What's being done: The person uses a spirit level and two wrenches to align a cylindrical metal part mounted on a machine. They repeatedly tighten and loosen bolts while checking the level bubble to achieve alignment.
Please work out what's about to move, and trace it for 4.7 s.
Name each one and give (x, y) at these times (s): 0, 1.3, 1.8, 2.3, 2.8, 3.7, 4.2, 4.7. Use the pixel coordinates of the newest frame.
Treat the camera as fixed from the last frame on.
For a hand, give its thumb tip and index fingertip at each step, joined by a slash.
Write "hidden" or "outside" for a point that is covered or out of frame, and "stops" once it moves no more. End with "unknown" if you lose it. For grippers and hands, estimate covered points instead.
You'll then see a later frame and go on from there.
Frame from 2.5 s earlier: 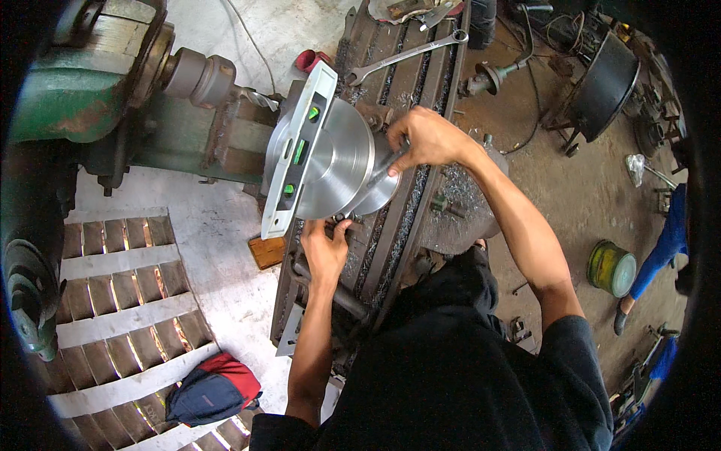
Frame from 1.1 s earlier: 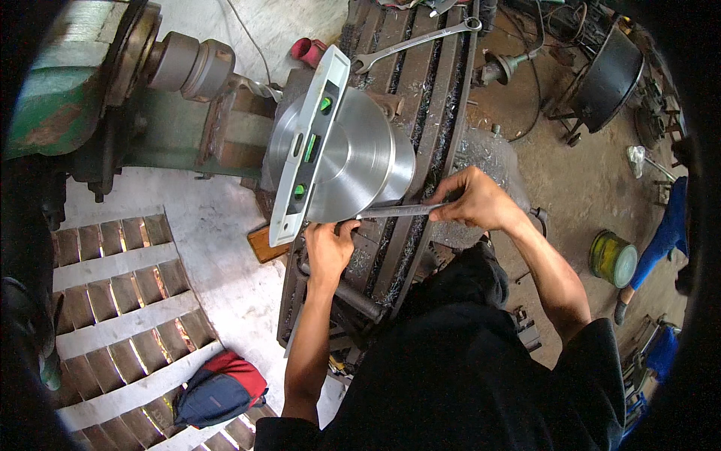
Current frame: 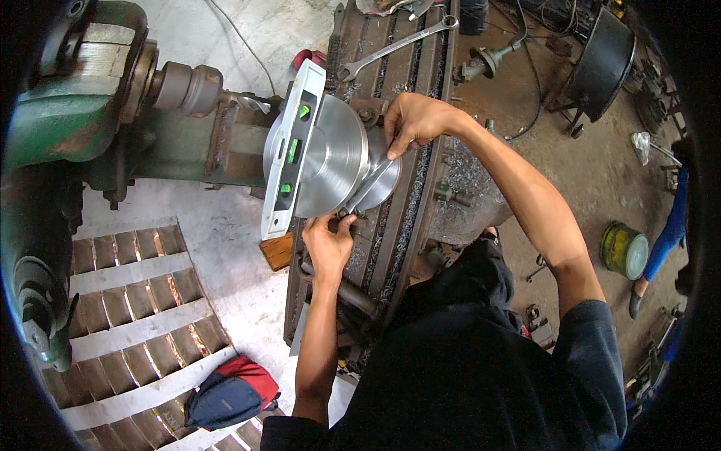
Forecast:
steel combination wrench: (370, 183) (368, 185) (368, 187) (380, 196) (387, 241) (375, 184) (377, 195) (387, 234)
right hand: (391, 159)/(396, 147) (396, 164)/(399, 146) (398, 165)/(401, 148) (407, 187)/(417, 173) (410, 261)/(426, 264) (400, 165)/(423, 156) (407, 179)/(434, 171) (414, 251)/(426, 256)

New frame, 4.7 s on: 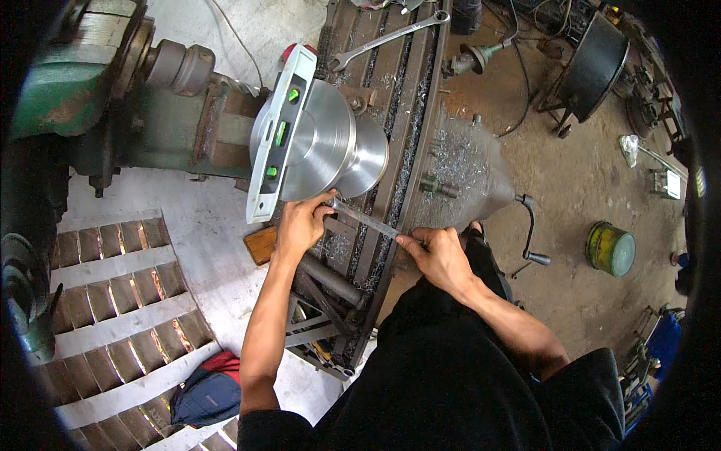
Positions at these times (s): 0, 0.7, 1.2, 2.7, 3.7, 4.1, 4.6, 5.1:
steel combination wrench: (373, 223) (358, 174) (364, 183) (359, 177) (361, 195) (353, 169) (353, 173) (353, 177)
right hand: (400, 241)/(413, 246) (383, 155)/(404, 139) (391, 166)/(414, 160) (386, 175)/(407, 150) (380, 203)/(415, 193) (370, 164)/(381, 129) (368, 155)/(366, 121) (375, 170)/(387, 137)

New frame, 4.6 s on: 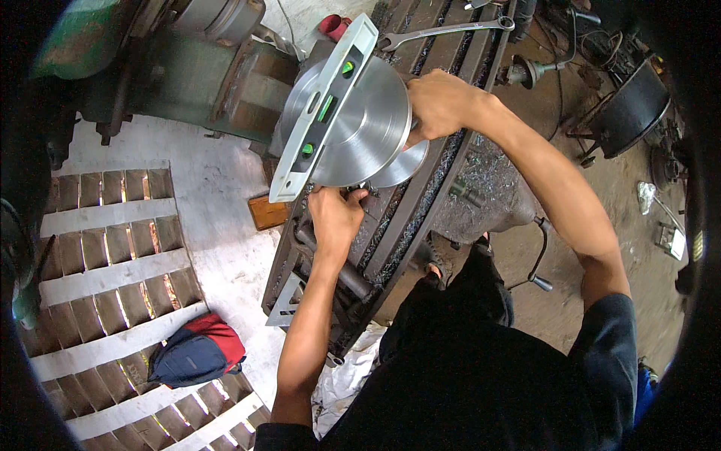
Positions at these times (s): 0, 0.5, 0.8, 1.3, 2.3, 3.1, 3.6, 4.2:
steel combination wrench: (386, 161) (386, 165) (396, 164) (395, 170) (401, 177) (400, 197) stops
left hand: (362, 190)/(348, 184) (361, 191)/(350, 180) (359, 191)/(353, 178) (354, 189)/(350, 177) (355, 180)/(357, 170) (353, 200)/(350, 184) (350, 201)/(343, 189) (337, 200)/(335, 186)
right hand: (405, 146)/(409, 110) (411, 163)/(429, 131) (419, 166)/(445, 141) (418, 174)/(448, 151) (420, 186)/(461, 179) (428, 211)/(448, 202) (429, 213)/(444, 203) (424, 215)/(431, 203)

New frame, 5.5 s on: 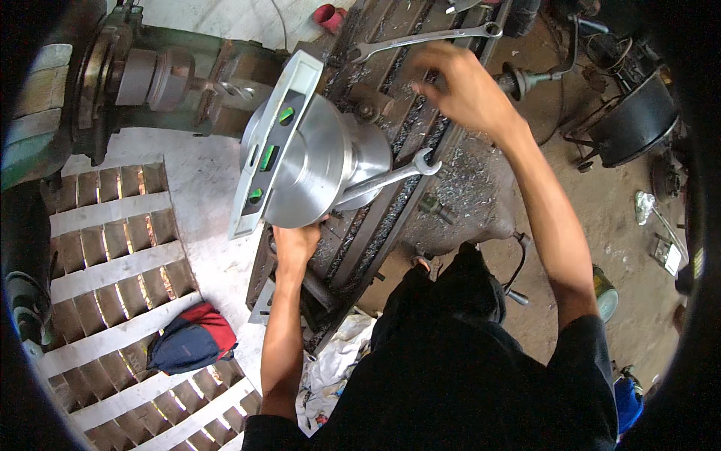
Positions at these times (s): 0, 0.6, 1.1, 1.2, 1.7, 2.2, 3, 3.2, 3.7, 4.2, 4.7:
steel combination wrench: (379, 182) (379, 180) (358, 179) (357, 181) (392, 173) (362, 182) (371, 188) (373, 187) (367, 187) (369, 188) (386, 177)
shiny steel combination wrench: (425, 37) (417, 41) (431, 28) (437, 29) (546, 147) (550, 174) (506, 113) (490, 99) (486, 152) (485, 132) (490, 135)
left hand: (316, 216)/(308, 200) (318, 207)/(314, 194) (317, 216)/(304, 197) (327, 214)/(307, 195) (404, 196)/(386, 156) (412, 175)/(416, 150) (440, 187)/(425, 158) (442, 183)/(426, 158) (430, 184)/(421, 157) (429, 185)/(423, 156) (379, 204)/(374, 182)
right hand: (422, 88)/(411, 66) (475, 44)/(459, 22) (465, 15)/(472, 2) outside (443, 138)/(449, 111) (476, 193)/(478, 174) (456, 180)/(452, 158) (456, 177)/(453, 155) (472, 185)/(472, 159) (512, 133)/(534, 112) (521, 133)/(539, 112)

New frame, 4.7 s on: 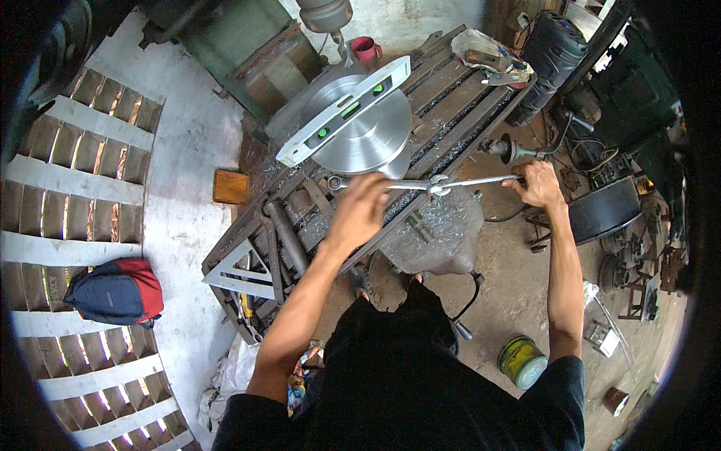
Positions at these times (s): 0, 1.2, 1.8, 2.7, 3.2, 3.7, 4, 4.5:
steel combination wrench: (391, 184) (385, 192) (385, 197) (381, 209) (373, 222) (371, 229) stops
shiny steel combination wrench: (478, 182) (476, 205) (473, 220) (461, 259) (442, 287) (433, 290) (429, 290) (426, 292)
left hand: (384, 199)/(387, 180) (331, 192)/(330, 176) (331, 190)/(333, 174) (329, 184)/(336, 171) (332, 185)/(340, 171) (335, 198)/(344, 177) (331, 202)/(343, 187) (353, 231)/(373, 224)
right hand: (503, 184)/(521, 175) (501, 212)/(520, 211) (498, 228)/(518, 229) (479, 276)/(498, 286) (457, 307)/(474, 319) (453, 312)/(470, 319) (453, 315)/(467, 318) (456, 320)/(462, 314)

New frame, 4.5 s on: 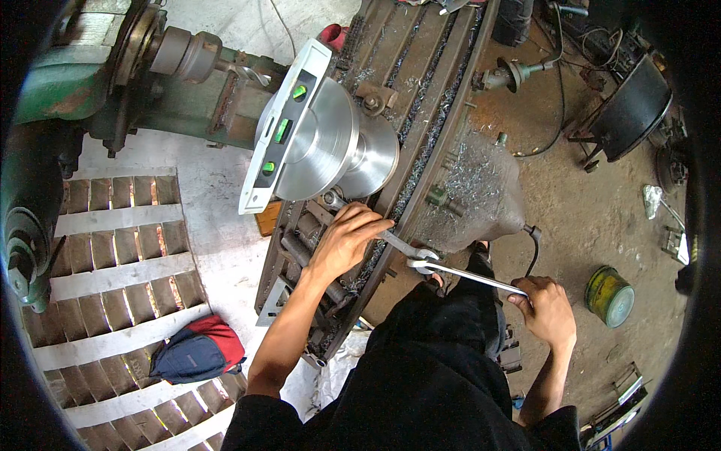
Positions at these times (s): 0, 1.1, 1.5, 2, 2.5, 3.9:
steel combination wrench: (384, 233) (406, 214) (403, 195) (400, 194) (400, 192) (393, 186)
shiny steel combination wrench: (471, 276) (512, 212) (508, 160) (500, 148) (501, 176) (503, 174)
left hand: (372, 236)/(388, 223) (395, 222)/(405, 207) (395, 207)/(401, 185) (394, 202)/(398, 182) (396, 203)/(396, 184) (335, 200)/(330, 184)
right hand: (512, 299)/(517, 289) (551, 211)/(553, 200) (540, 150)/(544, 136) (530, 131)/(532, 117) (539, 173)/(547, 161) (529, 179)/(552, 176)

